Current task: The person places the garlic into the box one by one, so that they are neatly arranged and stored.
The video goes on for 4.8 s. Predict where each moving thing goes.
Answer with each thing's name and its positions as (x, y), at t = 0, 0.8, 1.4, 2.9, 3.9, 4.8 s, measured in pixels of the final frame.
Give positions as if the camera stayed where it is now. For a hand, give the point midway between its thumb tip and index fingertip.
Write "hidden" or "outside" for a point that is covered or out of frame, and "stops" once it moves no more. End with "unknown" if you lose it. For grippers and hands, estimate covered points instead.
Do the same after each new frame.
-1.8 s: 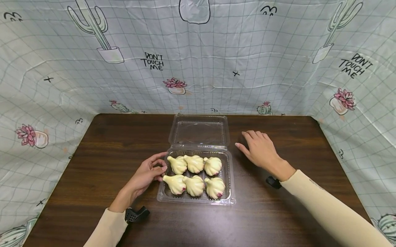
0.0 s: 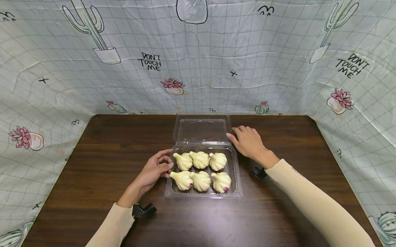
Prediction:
right hand: (232, 132) (231, 132) (232, 130) (236, 131) (241, 146) (242, 152)

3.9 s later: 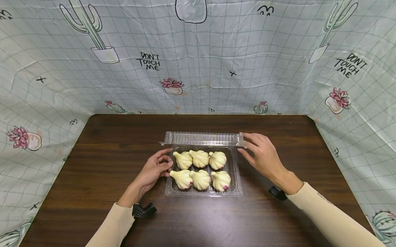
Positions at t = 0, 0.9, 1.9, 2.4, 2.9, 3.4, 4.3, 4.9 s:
clear plastic clamshell box: (203, 165) (204, 167) (203, 169) (203, 169) (203, 169) (204, 168) (205, 156) (205, 150)
left hand: (174, 155) (170, 153) (172, 158) (172, 158) (172, 158) (173, 158) (176, 147) (177, 142)
right hand: (241, 146) (242, 152) (239, 156) (243, 163) (241, 180) (240, 183) (240, 171) (240, 165)

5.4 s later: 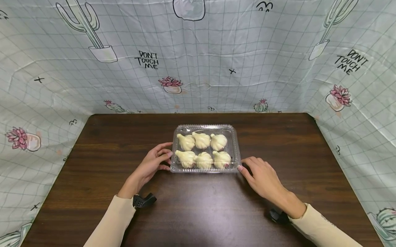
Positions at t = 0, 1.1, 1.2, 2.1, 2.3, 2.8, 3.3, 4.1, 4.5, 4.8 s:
left hand: (174, 147) (177, 167) (177, 168) (178, 170) (178, 170) (178, 168) (179, 166) stops
right hand: (240, 164) (240, 165) (240, 165) (236, 170) (236, 171) (234, 171) (235, 168) stops

